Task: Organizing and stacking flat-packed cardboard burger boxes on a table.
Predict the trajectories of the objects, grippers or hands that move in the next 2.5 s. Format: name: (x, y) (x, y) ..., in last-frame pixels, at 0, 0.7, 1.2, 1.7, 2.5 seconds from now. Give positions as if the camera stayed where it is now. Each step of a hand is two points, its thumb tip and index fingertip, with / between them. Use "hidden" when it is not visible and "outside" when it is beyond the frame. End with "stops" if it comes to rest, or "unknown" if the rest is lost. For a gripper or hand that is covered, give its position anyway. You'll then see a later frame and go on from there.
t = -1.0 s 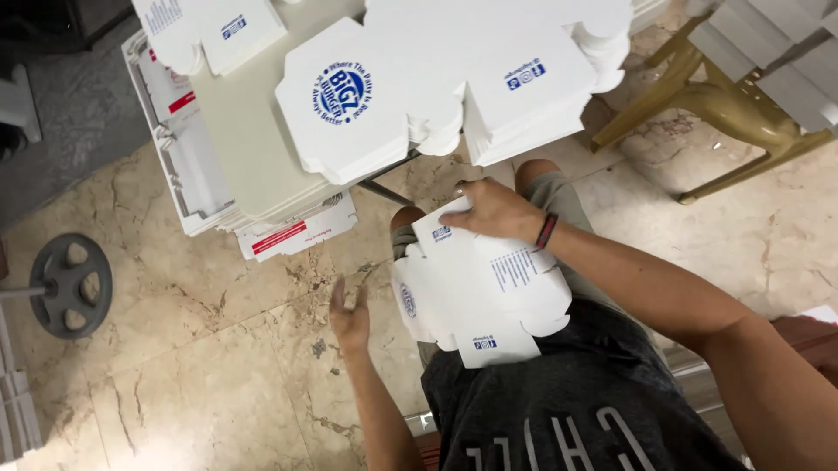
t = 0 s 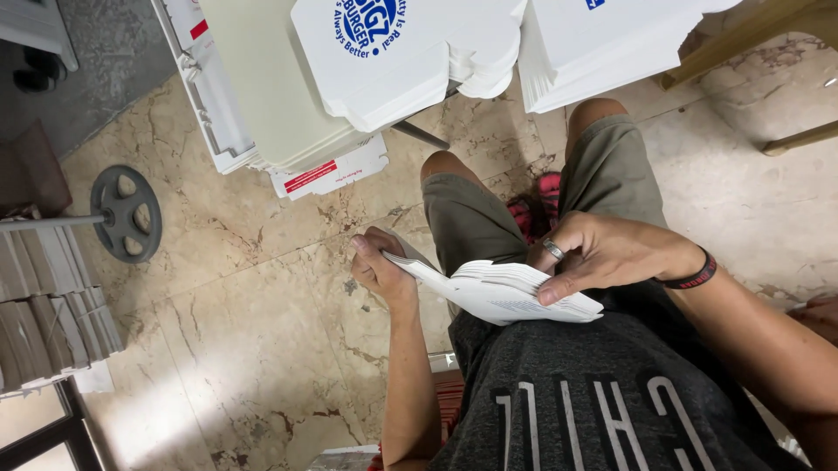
stack of flat white burger boxes: (495, 289) (489, 293) (478, 322) (85, 300) outside
large flat white burger box: hidden (514, 253) (480, 249) (485, 219) outside
left hand: (355, 241)/(399, 257) (360, 247)/(405, 238) (420, 311)/(422, 282) outside outside
right hand: (539, 305)/(526, 300) (531, 274)/(516, 261) (519, 248)/(512, 243) (527, 155)/(519, 149) outside

